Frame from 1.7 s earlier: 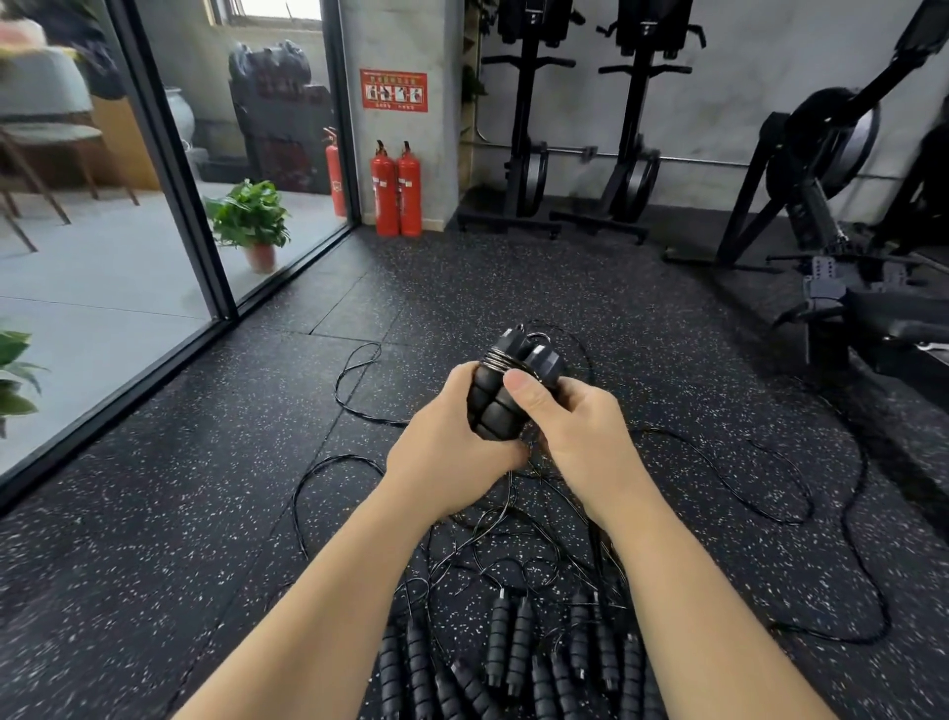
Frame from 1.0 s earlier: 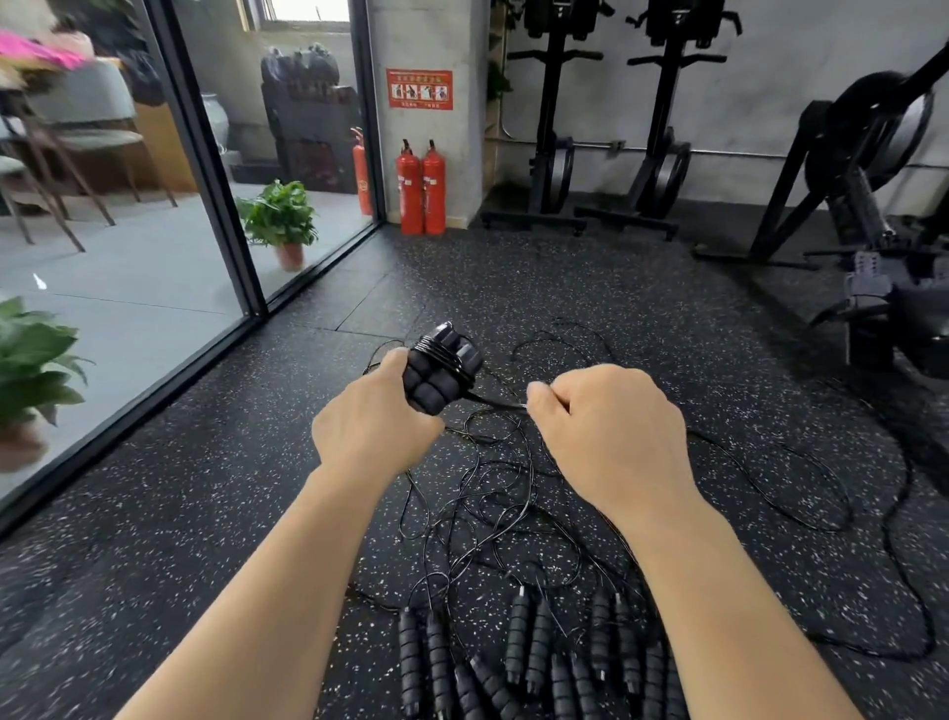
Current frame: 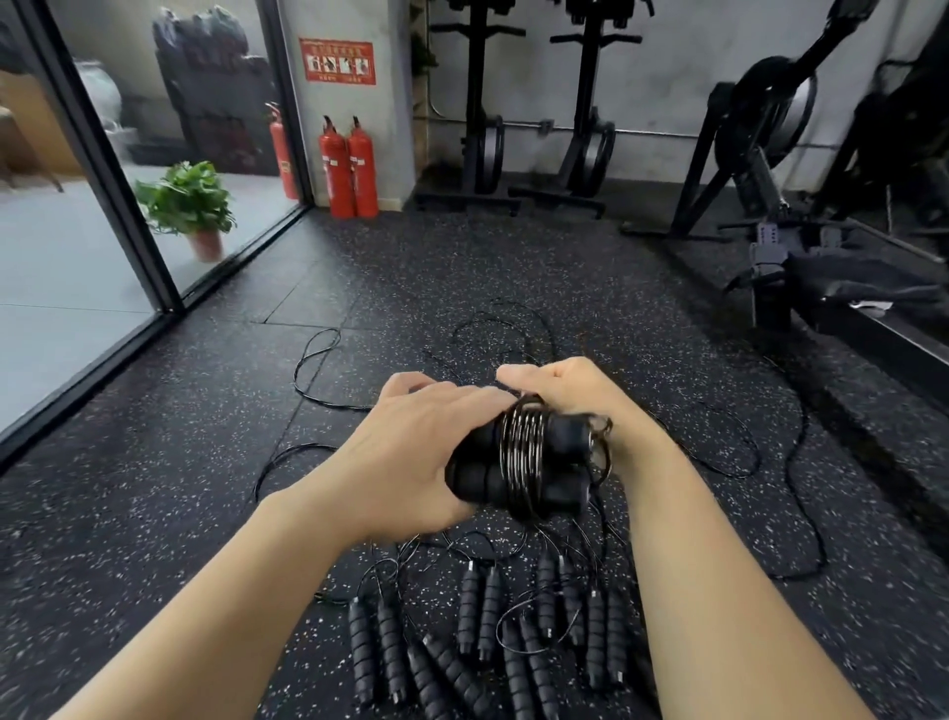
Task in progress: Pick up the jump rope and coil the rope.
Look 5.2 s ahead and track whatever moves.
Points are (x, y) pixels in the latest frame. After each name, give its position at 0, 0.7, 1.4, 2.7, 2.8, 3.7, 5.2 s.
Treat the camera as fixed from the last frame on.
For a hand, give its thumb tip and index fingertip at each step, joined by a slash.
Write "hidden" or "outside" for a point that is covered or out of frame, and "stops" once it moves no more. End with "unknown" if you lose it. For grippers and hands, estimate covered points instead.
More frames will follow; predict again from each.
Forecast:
black jump rope with foam handles: (519, 459) (384, 342) (400, 384) (481, 421) (469, 396) (371, 387) (492, 398)
left hand: (482, 479)/(514, 434) (395, 403)/(372, 388) (378, 404)/(367, 378) (452, 472)/(471, 384) (439, 449)/(445, 389) (362, 407)/(335, 384) (453, 483)/(469, 430)
right hand: (494, 372)/(525, 414) (488, 376)/(501, 429) (408, 393)/(443, 422) unknown

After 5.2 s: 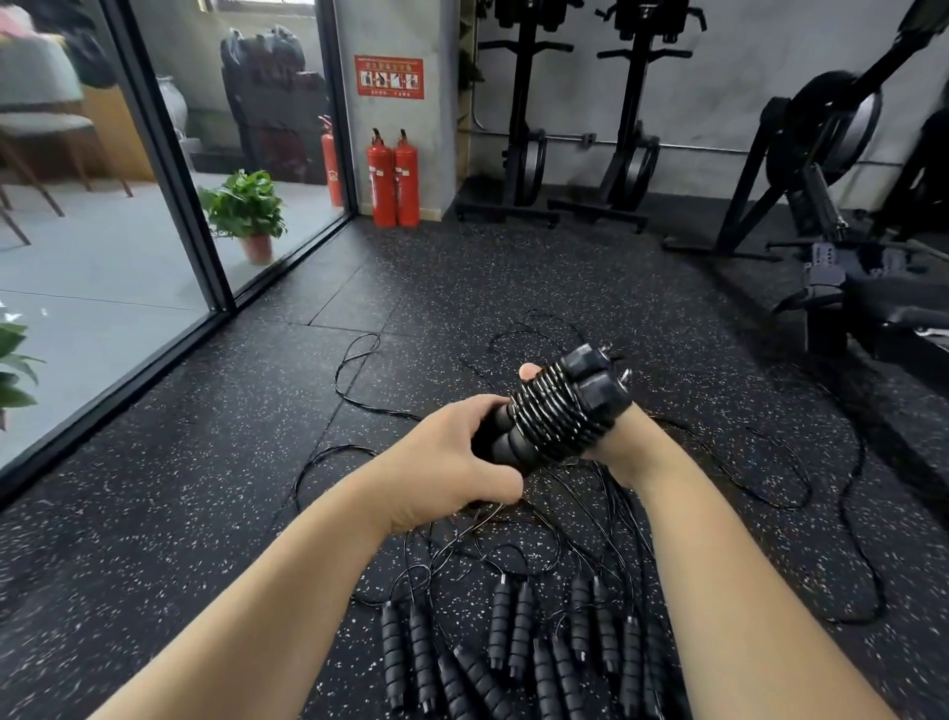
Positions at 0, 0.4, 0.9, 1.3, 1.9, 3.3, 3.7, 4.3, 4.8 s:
black jump rope with foam handles: (552, 413) (483, 361) (470, 360) (417, 354) (498, 451) (435, 347) (446, 377) (520, 526) (537, 499)
left hand: (516, 496)/(531, 444) (512, 424)/(462, 396) (488, 450)/(454, 420) (430, 424)/(395, 404) (447, 436)/(462, 399) (450, 416)/(422, 415) (424, 419)/(399, 385) (461, 494)/(491, 471) (473, 522)/(507, 475)
right hand: (553, 399)/(539, 368) (486, 393)/(492, 415) (476, 362)/(466, 392) (500, 384)/(523, 435) (490, 402)/(506, 424) (494, 432)/(518, 453) (471, 417)/(486, 430) (472, 450)/(504, 454) (482, 383)/(520, 427)

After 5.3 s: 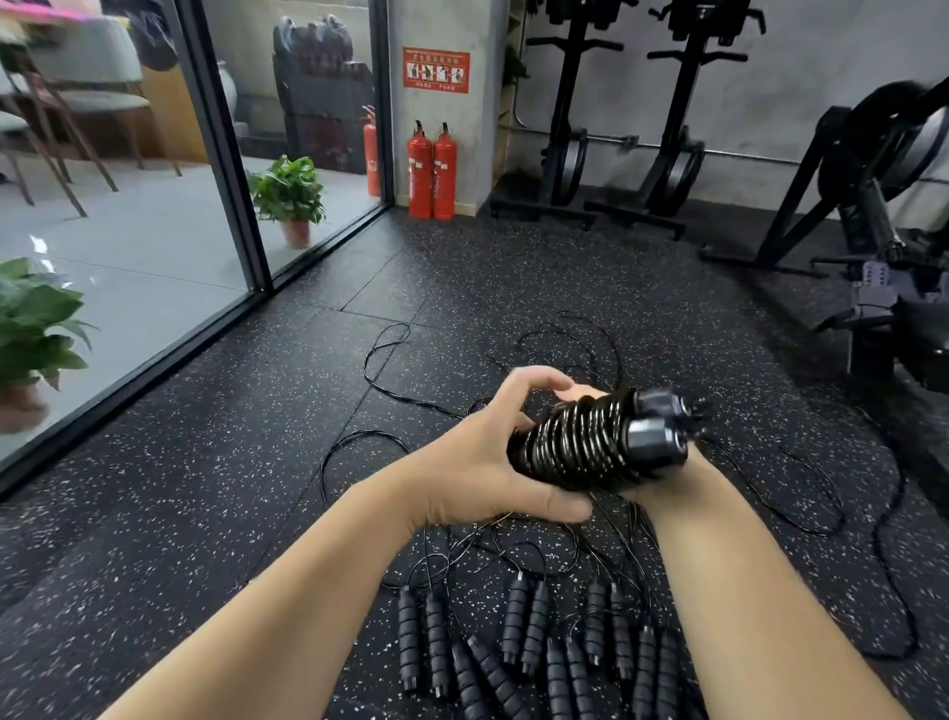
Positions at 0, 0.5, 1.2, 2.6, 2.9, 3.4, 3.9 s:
black jump rope with foam handles: (590, 441) (526, 367) (514, 346) (510, 356) (512, 350) (529, 354) (526, 360)
left hand: (580, 513)/(576, 392) (531, 347)/(554, 397) (507, 318)/(547, 370) (511, 360)/(523, 385) (535, 374)/(537, 379) (548, 378)/(535, 379) (543, 388)/(529, 390)
right hand: (572, 400)/(556, 406) (560, 396)/(567, 425) (580, 377)/(541, 371) (511, 383)/(525, 378) (510, 383)/(519, 370) (553, 376)/(545, 350) (549, 377)/(539, 366)

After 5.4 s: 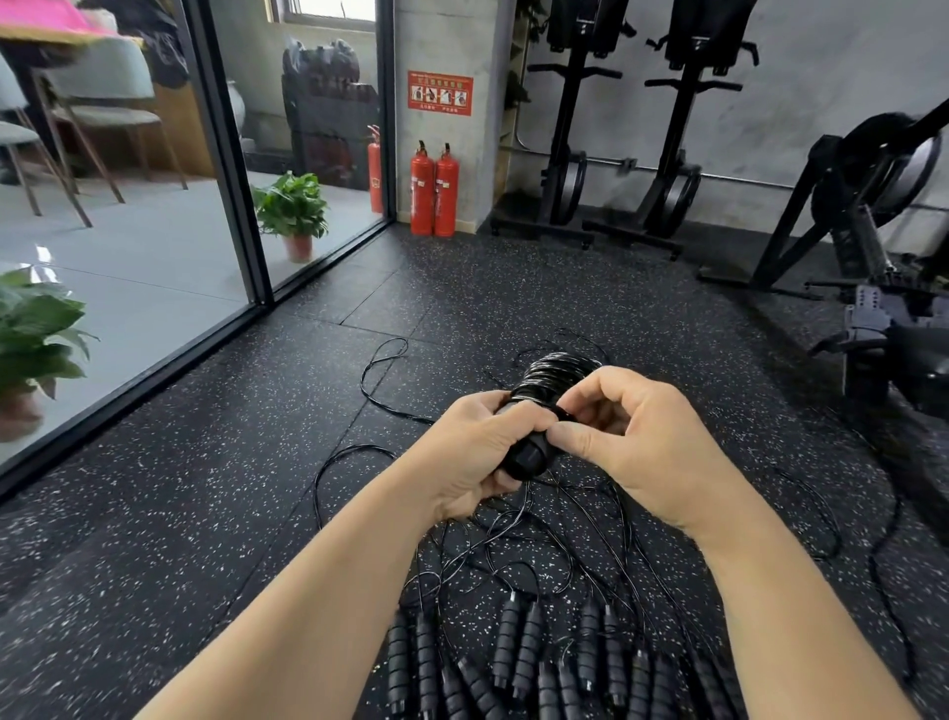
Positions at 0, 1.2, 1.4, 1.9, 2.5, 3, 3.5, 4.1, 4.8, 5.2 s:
black jump rope with foam handles: (544, 404) (550, 395) (555, 399) (567, 385) (577, 414) (582, 430) (595, 433) (610, 435) (616, 442) (623, 436)
left hand: (552, 420)/(545, 421) (556, 415)/(554, 401) (561, 419)/(562, 402) (563, 393)/(561, 396) (570, 426)/(591, 414) (601, 443)/(588, 434) (601, 486)/(610, 438) (615, 485)/(621, 442) (602, 469)/(611, 464) (617, 465)/(622, 458)
right hand: (542, 432)/(558, 417) (565, 412)/(572, 409) (569, 410)/(581, 414) (568, 400)/(582, 409) (598, 429)/(577, 420) (603, 444)/(582, 446) (593, 465)/(592, 435) (618, 448)/(631, 450) (625, 471)/(621, 434) (640, 455)/(621, 416)

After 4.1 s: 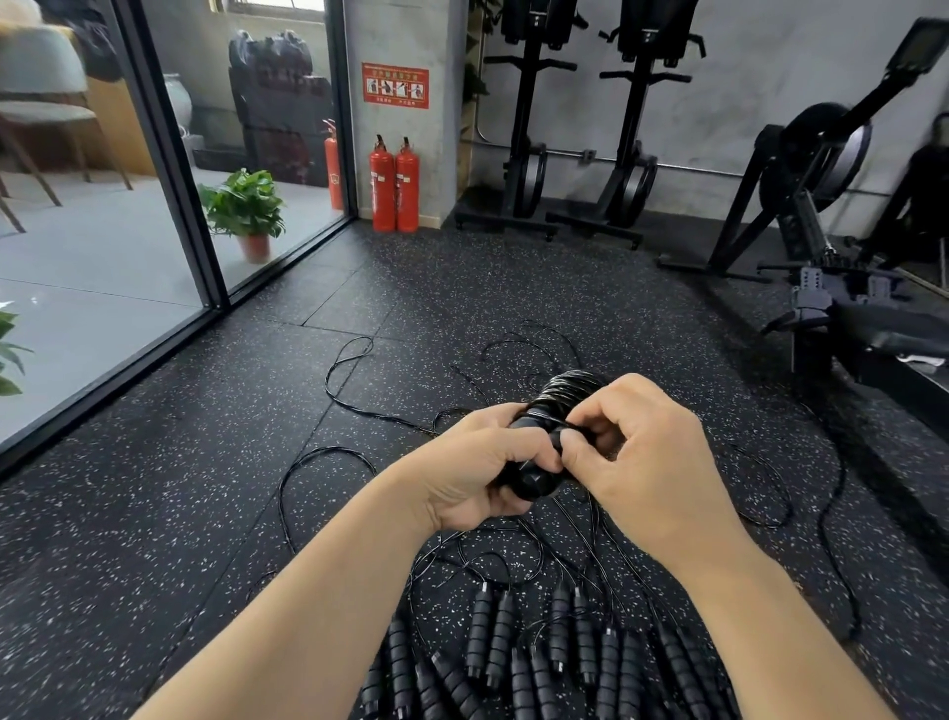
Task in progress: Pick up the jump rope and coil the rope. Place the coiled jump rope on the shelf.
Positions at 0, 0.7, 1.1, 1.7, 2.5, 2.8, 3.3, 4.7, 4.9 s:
black jump rope with foam handles: (552, 422) (559, 428) (566, 422) (556, 429) (560, 433) (568, 424) (555, 410) (748, 525) outside
left hand: (557, 470)/(565, 427) (547, 455)/(555, 450) (561, 450)/(565, 443) (553, 432)/(552, 441) (568, 437)/(562, 438) (573, 421)/(568, 432) (566, 413)/(561, 393) (662, 491)/(693, 477) (813, 560)/(871, 561)
right hand: (558, 434)/(570, 435) (566, 456)/(562, 420) (582, 439)/(561, 402) (569, 448)/(549, 412) (582, 429)/(579, 431) (598, 419)/(597, 424) (651, 410)/(633, 397) (740, 490)/(737, 499) outside/(943, 613)

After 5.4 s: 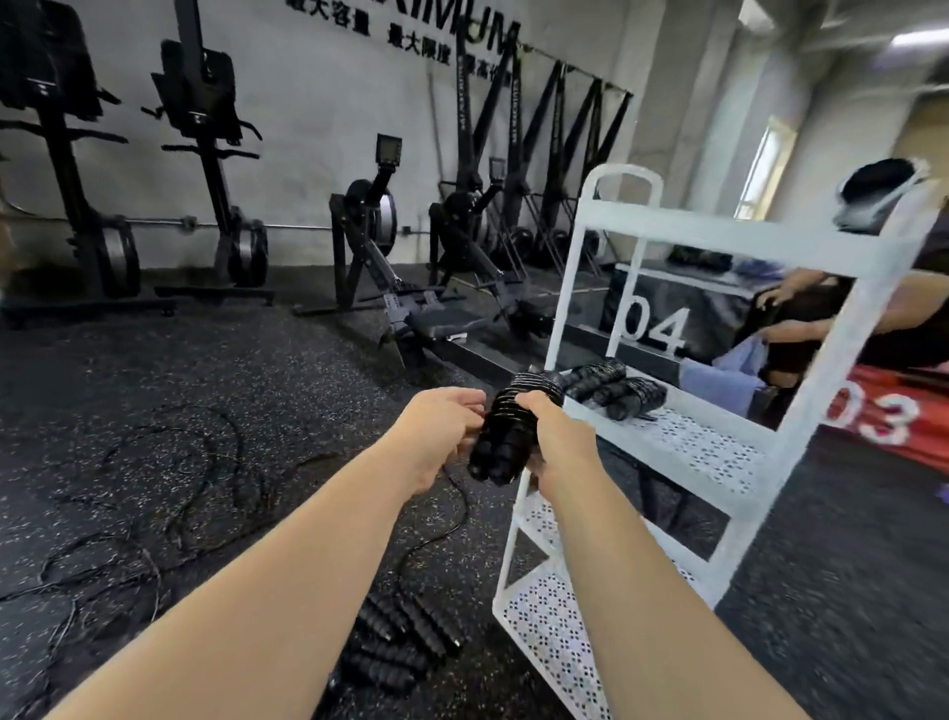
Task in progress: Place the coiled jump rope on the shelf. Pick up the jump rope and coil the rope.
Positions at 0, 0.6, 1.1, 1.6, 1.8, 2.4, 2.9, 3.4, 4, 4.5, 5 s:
black jump rope with foam handles: (512, 426) (636, 394) (668, 411) (664, 424) (662, 422) (687, 422) (687, 422) hidden hidden hidden hidden
left hand: (473, 427)/(487, 403) (593, 406)/(590, 387) (617, 384)/(609, 395) (615, 389)/(606, 395) (612, 386)/(605, 394) (597, 360)/(587, 371) (396, 348)/(399, 370) (61, 436)/(76, 452) outside outside/(4, 713) outside
right hand: (509, 399)/(530, 415) (641, 370)/(655, 389) (682, 395)/(689, 412) (686, 405)/(694, 427) (663, 400)/(684, 429) (634, 372)/(677, 392) (405, 349)/(442, 352) (187, 431)/(223, 421) (89, 552)/(108, 570) (78, 625)/(94, 641) (99, 664)/(113, 674)

